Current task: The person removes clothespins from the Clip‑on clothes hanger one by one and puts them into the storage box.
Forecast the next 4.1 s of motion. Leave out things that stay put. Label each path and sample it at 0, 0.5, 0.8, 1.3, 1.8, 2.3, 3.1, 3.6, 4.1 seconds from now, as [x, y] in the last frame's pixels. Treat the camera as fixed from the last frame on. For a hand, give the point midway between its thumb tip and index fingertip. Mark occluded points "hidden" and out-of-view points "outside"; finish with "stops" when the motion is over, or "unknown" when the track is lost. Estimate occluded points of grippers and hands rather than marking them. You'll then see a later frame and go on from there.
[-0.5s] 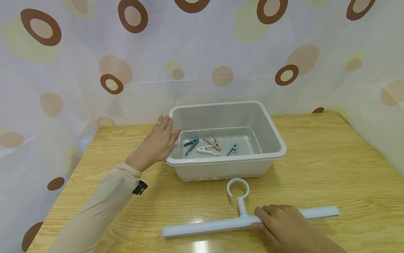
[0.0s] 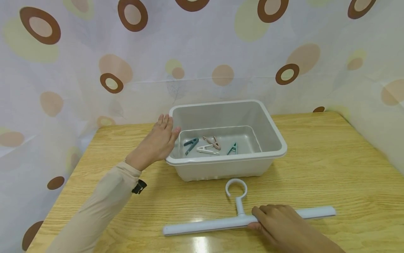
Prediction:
white plastic clothes hanger: [243, 220] [241, 221] [240, 220] [238, 218] [238, 216] [238, 217] [237, 218] stops
right hand: [256, 220] [253, 220] [253, 220] [251, 218] [251, 215] [250, 214] [248, 216] stops

